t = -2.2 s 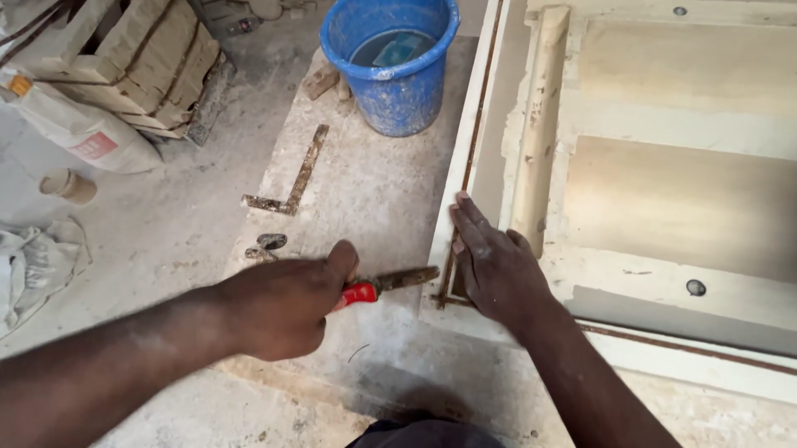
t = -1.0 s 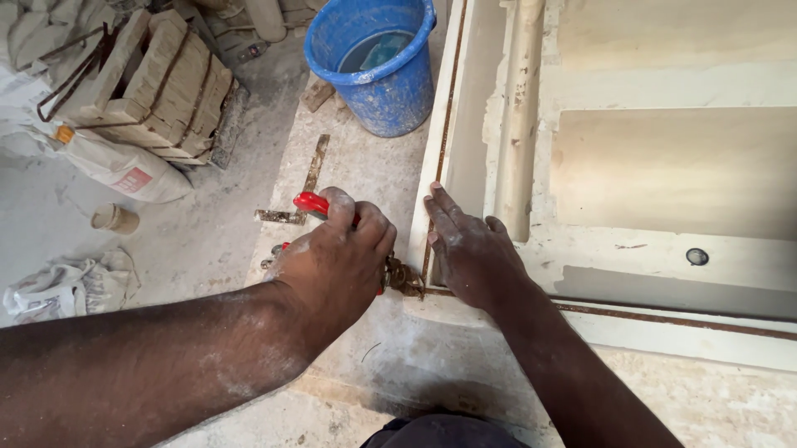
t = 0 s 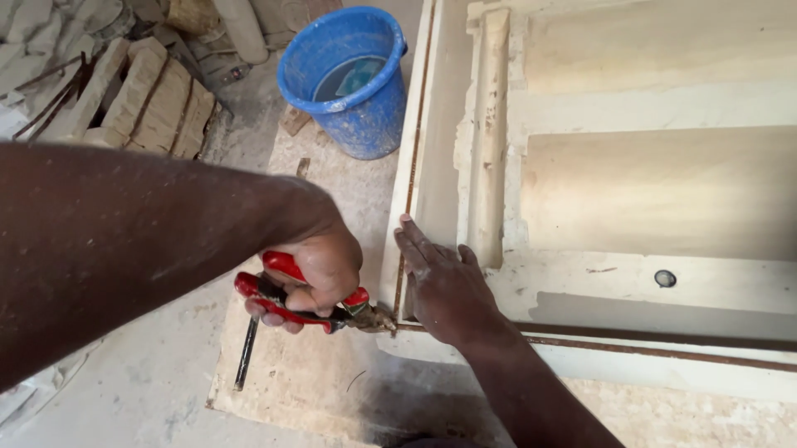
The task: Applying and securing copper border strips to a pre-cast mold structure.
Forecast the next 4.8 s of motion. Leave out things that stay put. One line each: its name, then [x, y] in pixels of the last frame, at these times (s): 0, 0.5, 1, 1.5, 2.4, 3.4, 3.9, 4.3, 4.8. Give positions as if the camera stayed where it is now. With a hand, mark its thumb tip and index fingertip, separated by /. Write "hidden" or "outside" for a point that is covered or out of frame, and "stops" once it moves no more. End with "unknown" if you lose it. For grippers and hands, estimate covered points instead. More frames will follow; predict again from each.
red-handled pliers: [334, 311] [327, 284] [334, 285] [334, 288] [320, 367] [369, 371] [351, 362] [336, 373] [358, 367]
left hand: [292, 322]/[295, 314] [279, 296]/[318, 264] [295, 297]/[328, 266] [314, 300]/[321, 264] [280, 409]/[305, 410] [352, 432]/[351, 393] [332, 413]/[331, 371] [338, 431]/[325, 416] [357, 427]/[355, 408]
right hand: [413, 270]/[405, 231] [414, 269]/[401, 227] [412, 263]/[397, 225] [411, 264]/[398, 224] [408, 263]/[397, 223] [407, 259]/[393, 220] [407, 262]/[392, 217] [403, 258]/[390, 219] [401, 256]/[391, 219]

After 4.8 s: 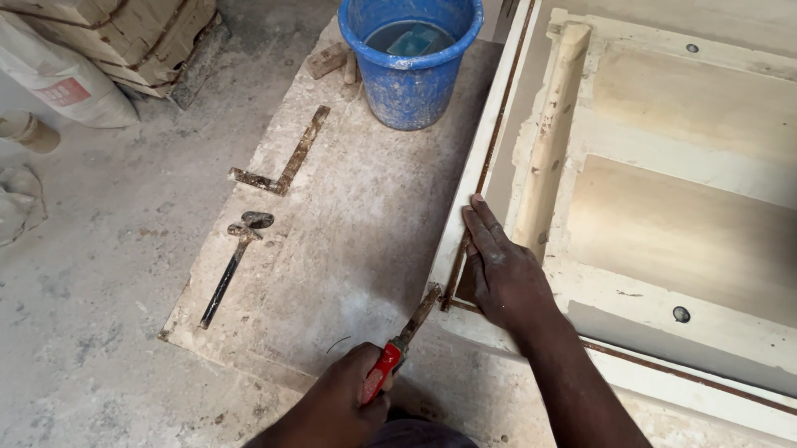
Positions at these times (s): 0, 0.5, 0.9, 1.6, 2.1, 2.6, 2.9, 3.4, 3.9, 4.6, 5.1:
red-handled pliers: [396, 348] [381, 341] [372, 336] [412, 365] [417, 361] [407, 344] [399, 330] [404, 318] [320, 316] [306, 310] [304, 320]
right hand: [471, 249]/[467, 209] [478, 258]/[468, 212] [483, 262]/[470, 213] [487, 266]/[470, 213] [486, 266]/[470, 215] [489, 267]/[472, 214] [487, 265]/[472, 214] [492, 271]/[471, 213] [474, 269]/[465, 226] [472, 316]/[473, 301] [454, 313]/[458, 300]

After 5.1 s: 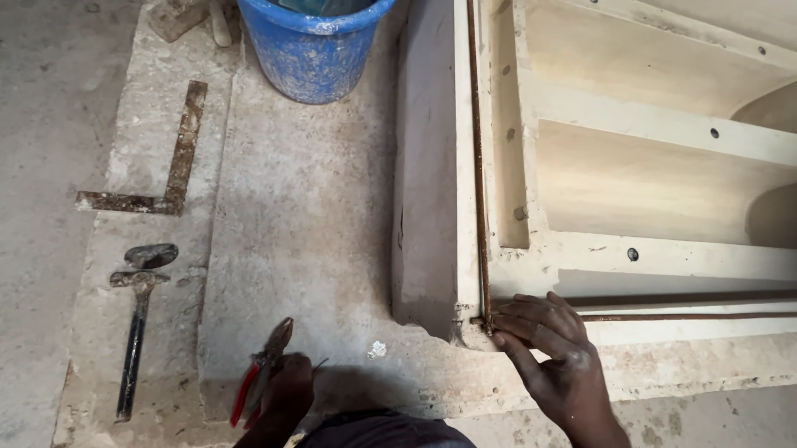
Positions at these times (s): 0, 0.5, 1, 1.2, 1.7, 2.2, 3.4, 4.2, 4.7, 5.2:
short thin binding wire: [320, 363] hidden hidden hidden [519, 416] hidden [521, 341] [506, 343] [495, 337] [498, 335]
left hand: [306, 377]/[299, 360] [332, 374]/[328, 370] [472, 423]/[462, 416] [509, 435]/[494, 421] [523, 420]/[518, 405] [540, 440]/[541, 438] [503, 337]/[499, 326] [486, 351]/[491, 335] [472, 364]/[493, 337] [473, 377]/[500, 346]
right hand: [499, 336]/[498, 321] [513, 358]/[523, 339] [469, 414]/[471, 400] [487, 404]/[481, 389] [514, 407]/[505, 412] [503, 384]/[493, 385] [534, 344]/[535, 327] [512, 346]/[501, 331] [501, 332]/[490, 326] [501, 325]/[491, 324]

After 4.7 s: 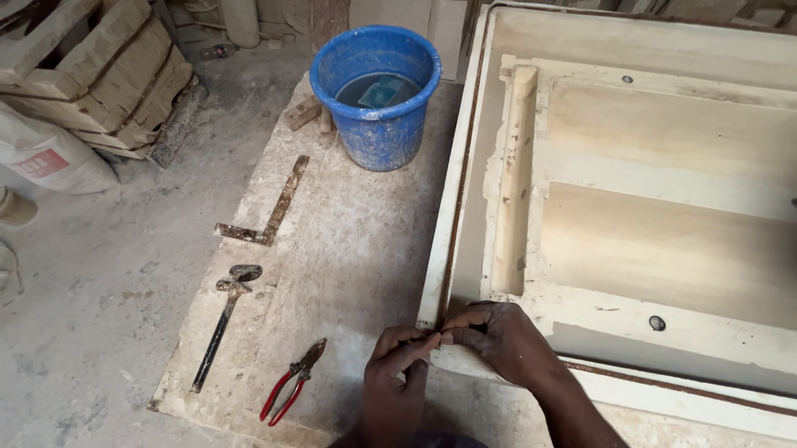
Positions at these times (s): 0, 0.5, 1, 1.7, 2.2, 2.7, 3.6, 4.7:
red-handled pliers: [298, 372] [298, 372] [298, 372] [298, 372] [298, 377] [318, 364] [414, 299] [443, 310]
left hand: [421, 361]/[437, 336] [418, 372]/[439, 342] [418, 374]/[441, 339] [382, 369]/[389, 338] [302, 390]/[292, 363] [318, 398]/[321, 384] [386, 342]/[418, 297] [405, 341]/[408, 309]
right hand: [451, 336]/[447, 333] [446, 327]/[445, 329] [439, 323]/[447, 327] [449, 339]/[460, 343] [461, 324]/[441, 288] [467, 332]/[435, 295] [465, 339]/[447, 292] [460, 328]/[450, 282]

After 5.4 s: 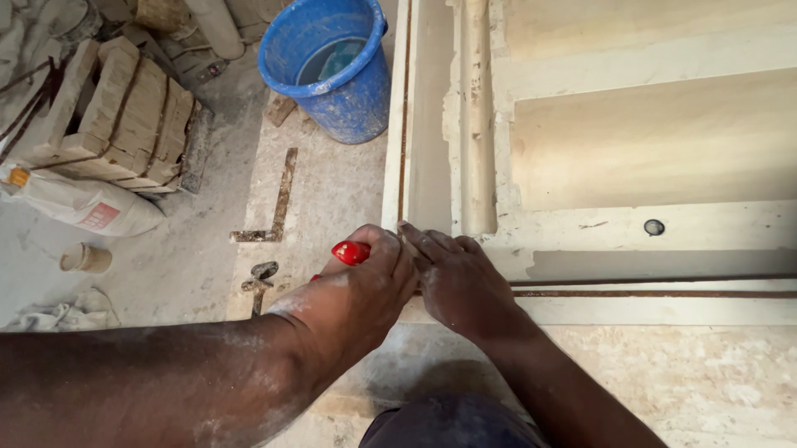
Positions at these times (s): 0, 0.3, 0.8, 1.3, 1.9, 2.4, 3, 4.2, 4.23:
red-handled pliers: [367, 268] [368, 255] [335, 298] [313, 282] [333, 266] [336, 269] [343, 273] [320, 331] [320, 333]
left hand: [326, 305]/[364, 269] [345, 304]/[357, 264] [320, 320]/[315, 305] [265, 331]/[274, 327] [292, 295]/[316, 262] [293, 296]/[309, 263] [287, 308]/[324, 269] [294, 398]/[297, 392] [296, 398]/[299, 393]
right hand: [425, 276]/[404, 244] [425, 275]/[405, 251] [435, 281]/[388, 245] [427, 286]/[386, 245] [429, 281]/[389, 247] stops

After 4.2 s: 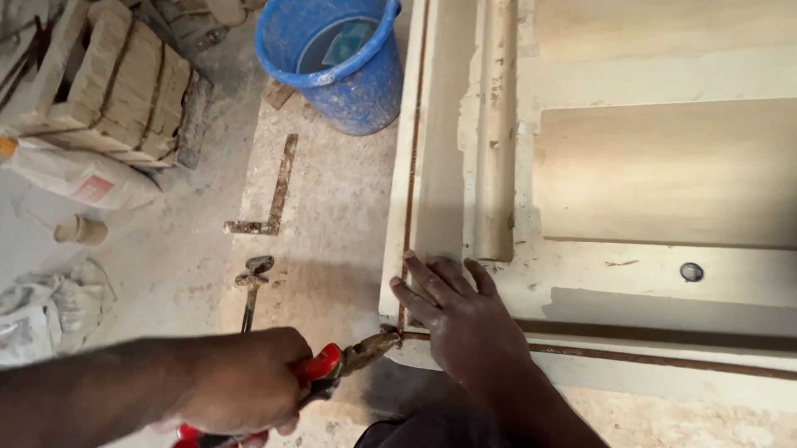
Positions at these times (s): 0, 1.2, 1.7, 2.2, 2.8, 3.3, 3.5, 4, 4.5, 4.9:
red-handled pliers: [318, 372] [322, 372] [328, 364] [331, 354] [333, 348] [335, 365] [321, 373] [311, 339] [333, 337] [339, 349]
left hand: outside/[293, 439] [291, 415]/[302, 365] [298, 410]/[298, 370] [294, 400]/[298, 353] [284, 390]/[290, 347] [280, 395]/[292, 389] [269, 405]/[272, 415] [251, 390]/[285, 366] [287, 378]/[317, 321] [307, 386]/[320, 327]

